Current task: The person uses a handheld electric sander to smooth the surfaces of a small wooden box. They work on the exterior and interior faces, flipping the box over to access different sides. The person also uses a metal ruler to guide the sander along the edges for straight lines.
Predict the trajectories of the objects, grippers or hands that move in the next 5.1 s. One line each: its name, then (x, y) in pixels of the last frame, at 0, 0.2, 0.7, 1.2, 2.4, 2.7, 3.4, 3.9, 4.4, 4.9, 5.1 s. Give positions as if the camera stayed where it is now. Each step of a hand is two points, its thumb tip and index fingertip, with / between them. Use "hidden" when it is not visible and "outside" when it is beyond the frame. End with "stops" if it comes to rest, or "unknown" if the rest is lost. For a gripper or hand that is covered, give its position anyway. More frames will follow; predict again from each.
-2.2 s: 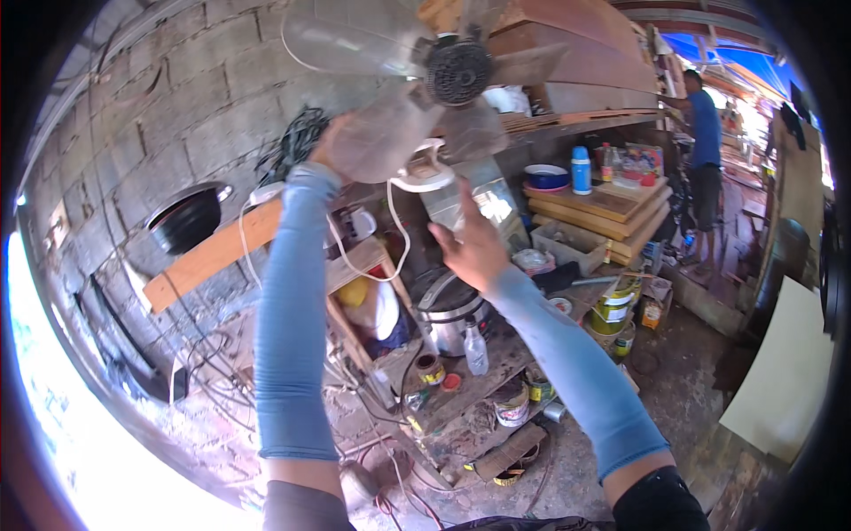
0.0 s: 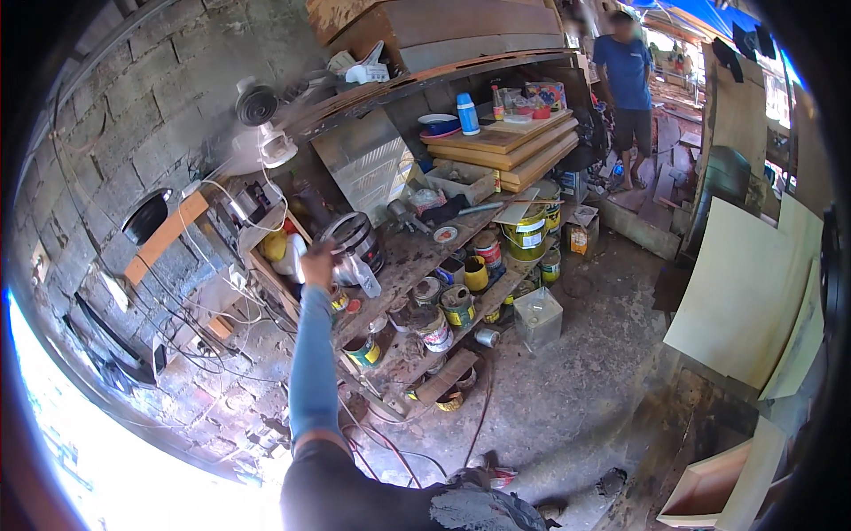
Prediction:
left hand: (332, 242)/(333, 245) (296, 182)/(299, 182) (290, 149)/(281, 146) (287, 152)/(278, 148) (449, 253)/(451, 241) (553, 441)/(556, 441) (786, 434)/(791, 429) unknown
right hand: outside (603, 508)/(608, 506) (569, 414)/(578, 405) (545, 373)/(550, 363) (593, 514)/(595, 515) (579, 529)/(580, 530) (710, 521)/outside outside unknown

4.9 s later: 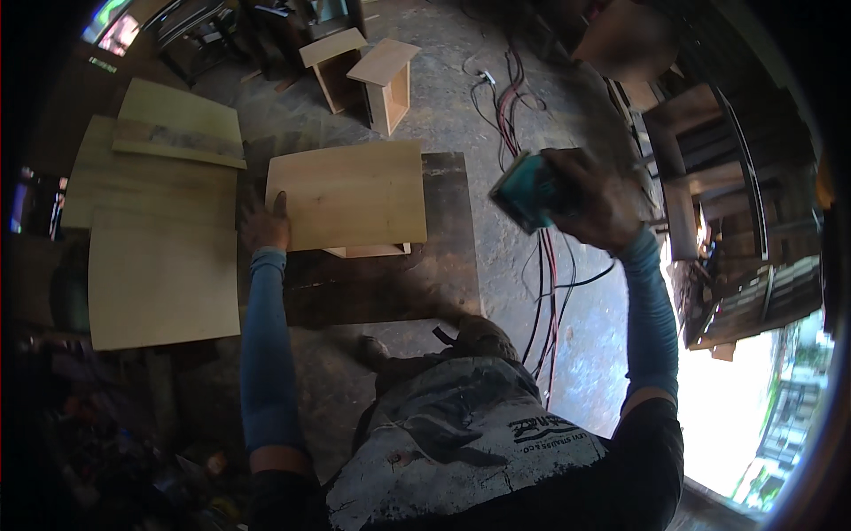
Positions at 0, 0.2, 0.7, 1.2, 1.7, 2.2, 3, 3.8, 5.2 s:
teal electric sander: (529, 191) (446, 152) (272, 185) (348, 155) (248, 164) (356, 143) (249, 220) (238, 263) (589, 170)
wooden drawer box with wide front panel: (348, 202) (346, 206) (376, 209) (373, 189) (366, 213) (364, 192) (375, 212) (401, 197) (364, 214)
left hand: (280, 193)/(253, 192) (271, 202)/(248, 213) (276, 208)/(260, 212) (281, 206)/(261, 203) (269, 214)/(242, 217) (272, 212)/(244, 215) (299, 227)/(286, 221) (303, 210)/(299, 196) (380, 315)/(347, 311)
right hand: (556, 214)/(548, 150) (481, 174)/(441, 123) (291, 171)/(274, 136) (410, 133)/(396, 100) (250, 160)/(233, 142) (399, 137)/(381, 106) (256, 212)/(234, 183) (251, 233)/(227, 206) (557, 195)/(550, 164)

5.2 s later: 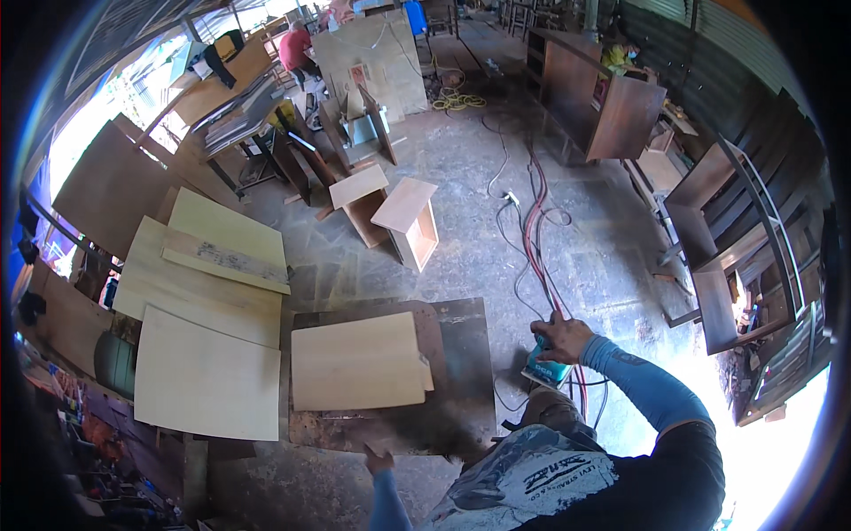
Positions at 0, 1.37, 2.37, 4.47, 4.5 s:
teal electric sander: (547, 364) (572, 206) (501, 119) (400, 141) (400, 143)
flattened printed cardboard box: (354, 96) (354, 96) (354, 96) (510, 50) (512, 55)
left hand: (391, 453)/(362, 446) (393, 229)/(391, 230) (368, 79)/(367, 76) (512, 15)/(521, 11) (519, 18)/(529, 15)
right hand: (541, 360)/(535, 328) (569, 208)/(581, 193) (496, 121)/(506, 115) (402, 138)/(392, 152) (402, 139)/(392, 153)

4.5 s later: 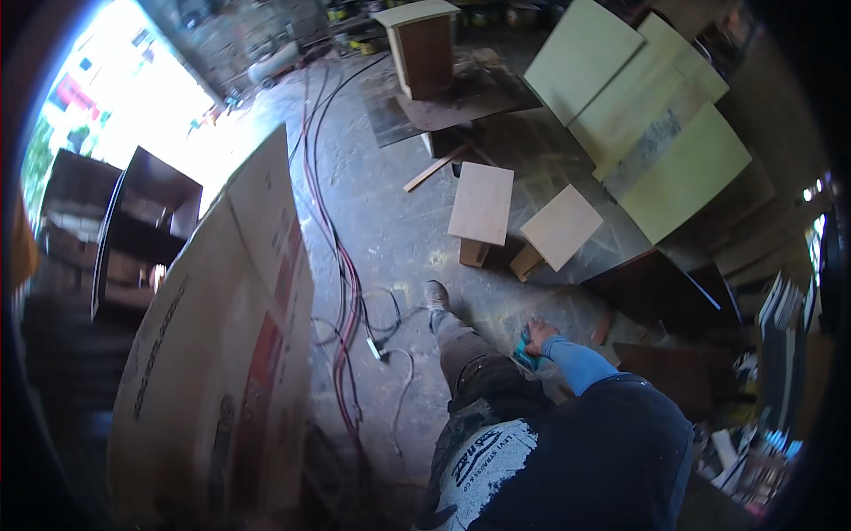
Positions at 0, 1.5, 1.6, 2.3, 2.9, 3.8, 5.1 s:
teal electric sander: (527, 348) (421, 220) (420, 212) (420, 182) (420, 113) (387, 96) (418, 49)
wooden drawer box with wide front panel: (420, 46) (420, 46) (420, 46) (419, 30) (406, 8) (446, 48) hidden
flattened printed cardboard box: (226, 339) (444, 156) (440, 158) (441, 105) (386, 47) stops
left hand: (177, 504)/(147, 489) (354, 145)/(359, 144) (349, 140)/(354, 137) (411, 6)/(417, 9) outside (435, 24)/(437, 18) unknown
right hand: (526, 351)/(532, 323) (422, 216)/(446, 214) (423, 208)/(445, 205) (430, 174)/(442, 177) (418, 116)/(440, 108) (385, 95)/(411, 99) (429, 47)/(448, 61)

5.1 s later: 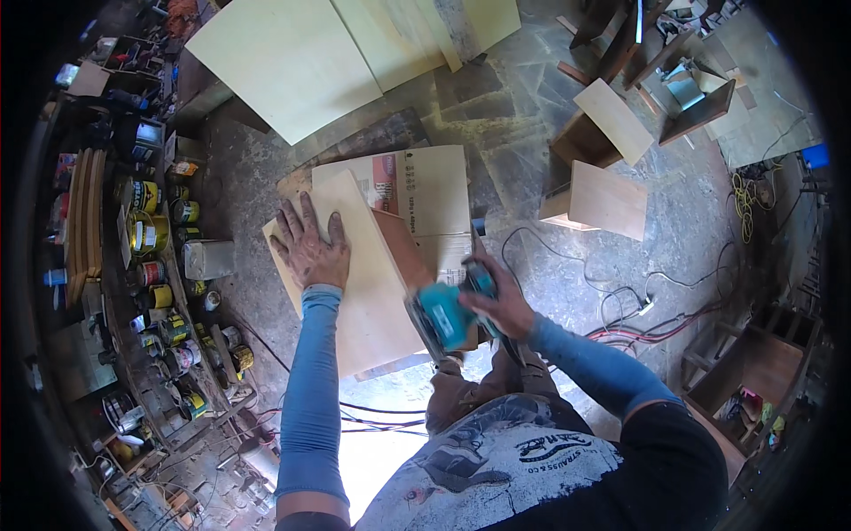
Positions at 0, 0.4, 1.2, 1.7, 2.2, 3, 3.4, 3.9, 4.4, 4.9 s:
teal electric sander: (445, 315) (383, 172) (430, 390) (444, 358) (394, 371) (407, 355) (336, 389) (355, 383) (393, 364) (453, 366)
wooden drawer box with wide front panel: hidden (356, 275) (357, 229) (358, 235) (362, 207) (367, 214) (366, 216) (371, 216) (363, 214) (382, 213)
right hand: (455, 291)/(464, 250) (393, 154)/(403, 138) (436, 405)/(476, 395) (444, 370)/(482, 371) (391, 383)/(431, 383) (421, 377)/(447, 367) (353, 397)/(383, 394) (367, 392)/(394, 394) (403, 384)/(433, 379) (457, 382)/(501, 380)

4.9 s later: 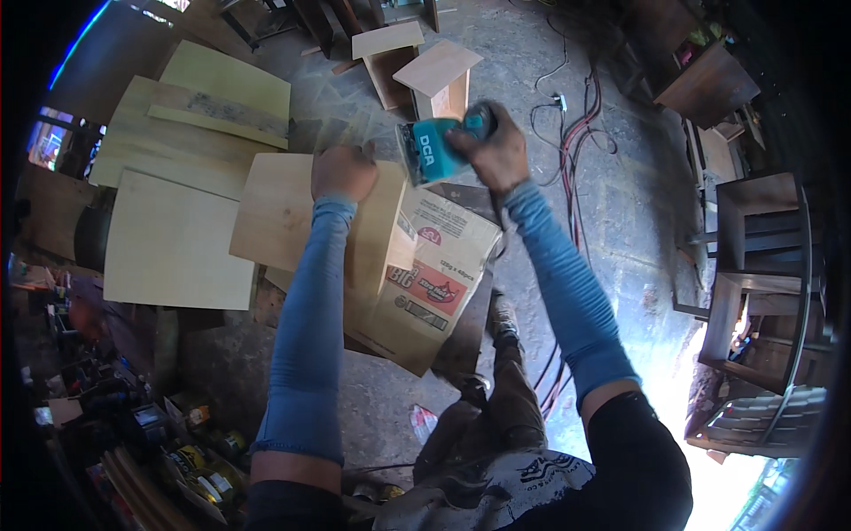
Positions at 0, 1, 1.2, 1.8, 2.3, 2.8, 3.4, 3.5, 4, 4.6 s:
teal electric sander: (436, 149) (513, 329) (530, 429) (430, 426) (450, 327) (396, 269) (420, 325) (408, 300) (380, 229) (432, 336)
wooden drawer box with wide front panel: (323, 223) (320, 213) (326, 223) (314, 248) (334, 251) (332, 255) (342, 249) (341, 248) (333, 258) (334, 245)
left hand: (364, 145)/(357, 161) (385, 172)/(367, 148) (330, 183)/(310, 157) (261, 229)/(268, 249) (311, 224)/(299, 193) (331, 223)/(303, 197) (335, 220)/(308, 194) (334, 223)/(308, 196) (337, 225)/(307, 197) (322, 234)/(285, 213)
right hand: (448, 142)/(471, 117) (521, 328)/(552, 295) (533, 432)/(566, 418) (445, 441)/(492, 402) (481, 319)/(479, 301) (417, 244)/(427, 225) (433, 306)/(448, 271) (424, 277)/(435, 252) (405, 208)/(421, 193) (440, 353)/(460, 273)

